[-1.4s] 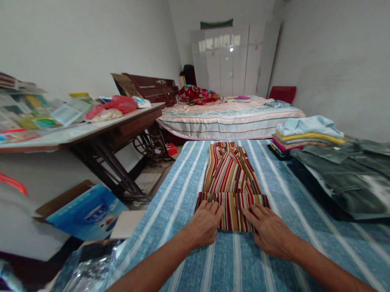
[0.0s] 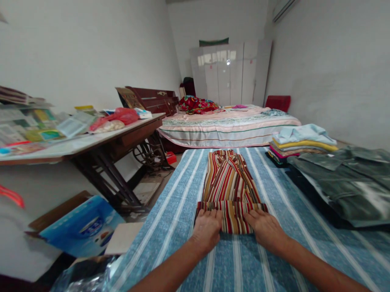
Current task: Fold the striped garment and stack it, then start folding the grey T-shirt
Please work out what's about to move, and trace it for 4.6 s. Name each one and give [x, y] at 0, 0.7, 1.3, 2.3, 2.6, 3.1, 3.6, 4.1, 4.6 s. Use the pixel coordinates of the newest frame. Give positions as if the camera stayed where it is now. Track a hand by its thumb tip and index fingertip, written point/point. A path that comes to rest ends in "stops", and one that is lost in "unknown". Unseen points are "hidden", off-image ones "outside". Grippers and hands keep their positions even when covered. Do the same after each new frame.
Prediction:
multicolored striped garment: [229, 191] [229, 185] [238, 219] [231, 198] stops
left hand: [214, 229]/[220, 220] [218, 209]/[221, 210] [213, 267]/[220, 272] [219, 206]/[221, 202] [220, 201]/[221, 196] [219, 209]/[223, 200] [221, 199]/[215, 194] [220, 204]/[216, 201] [221, 206]/[222, 208]
right hand: [257, 224]/[247, 220] [260, 210]/[251, 212] [280, 263]/[267, 267] [249, 204]/[243, 201] [248, 199]/[243, 196] [253, 212]/[243, 199] [244, 202]/[250, 198] [246, 204]/[247, 198] [248, 201]/[248, 201]

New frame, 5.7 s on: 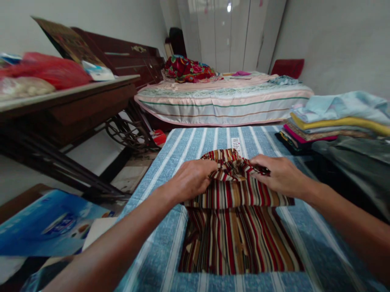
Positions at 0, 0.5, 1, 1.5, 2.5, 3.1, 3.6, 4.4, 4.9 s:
multicolored striped garment: [235, 206] [230, 195] [229, 194] [231, 205] [233, 208] [235, 211] [235, 212] [235, 211] [237, 216]
left hand: [207, 176]/[213, 179] [210, 163]/[210, 161] [208, 162]/[208, 154] [197, 169]/[193, 161] unknown
right hand: [254, 173]/[249, 169] [234, 157]/[231, 154] [232, 156]/[235, 157] [245, 160]/[246, 160] [278, 232]/[290, 237] [277, 228]/[276, 217] [276, 230]/[276, 223] [276, 234]/[272, 207] [283, 249]/[272, 206]

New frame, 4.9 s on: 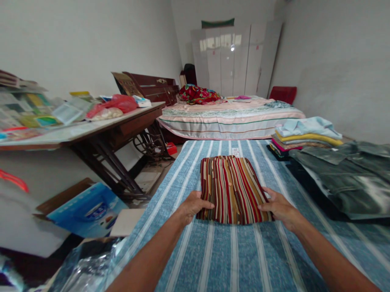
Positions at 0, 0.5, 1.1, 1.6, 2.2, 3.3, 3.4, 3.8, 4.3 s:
left hand: [213, 208]/[215, 200] [212, 213]/[213, 205] [209, 204]/[204, 206] [207, 180]/[201, 182] [208, 173]/[206, 173] [211, 166]/[209, 166] stops
right hand: [258, 207]/[257, 189] [260, 212]/[259, 194] [258, 213]/[260, 195] [257, 195]/[261, 191] [253, 186]/[257, 182] [253, 187]/[255, 184] [253, 186]/[255, 184] [256, 185]/[260, 183] [217, 164]/[215, 162]

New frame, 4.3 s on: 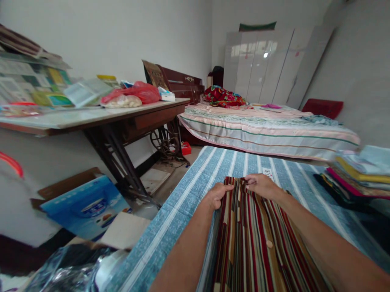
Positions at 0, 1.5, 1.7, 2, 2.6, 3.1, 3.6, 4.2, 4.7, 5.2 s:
right hand: [247, 188]/[243, 183] [236, 181]/[239, 180] [237, 181]/[239, 181] [236, 180]/[239, 179] [236, 180]/[239, 179] [236, 181]/[238, 179] [234, 183]/[235, 179] [243, 187]/[246, 184] [244, 189]/[248, 188] [244, 187]/[252, 186]

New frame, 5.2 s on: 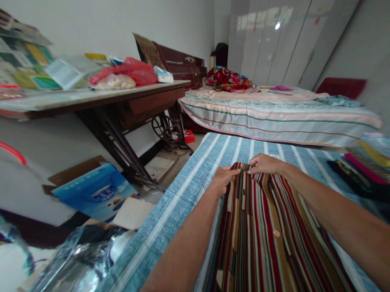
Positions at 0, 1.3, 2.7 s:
multicolored striped garment: [268, 226] [269, 227] [280, 239]
left hand: [244, 170]/[239, 170] [235, 174]/[230, 169] [235, 291]/[245, 268]
right hand: [248, 174]/[257, 173] [248, 172]/[253, 174] outside/[304, 275]

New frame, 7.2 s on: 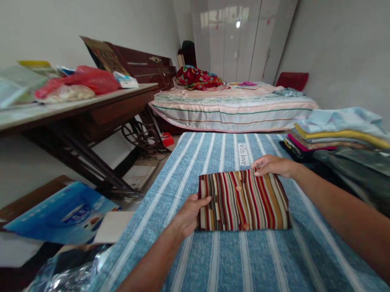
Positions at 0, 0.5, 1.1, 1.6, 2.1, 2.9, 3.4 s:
left hand: [214, 199]/[215, 195] [199, 217]/[196, 219] [202, 229]/[199, 227] [205, 221]/[199, 220] [204, 218]/[199, 223] unknown
right hand: [254, 177]/[250, 174] [267, 176]/[264, 176] [278, 195]/[273, 191] [284, 216]/[283, 214] [284, 213]/[279, 208] [281, 209]/[280, 210] [284, 205]/[287, 207]

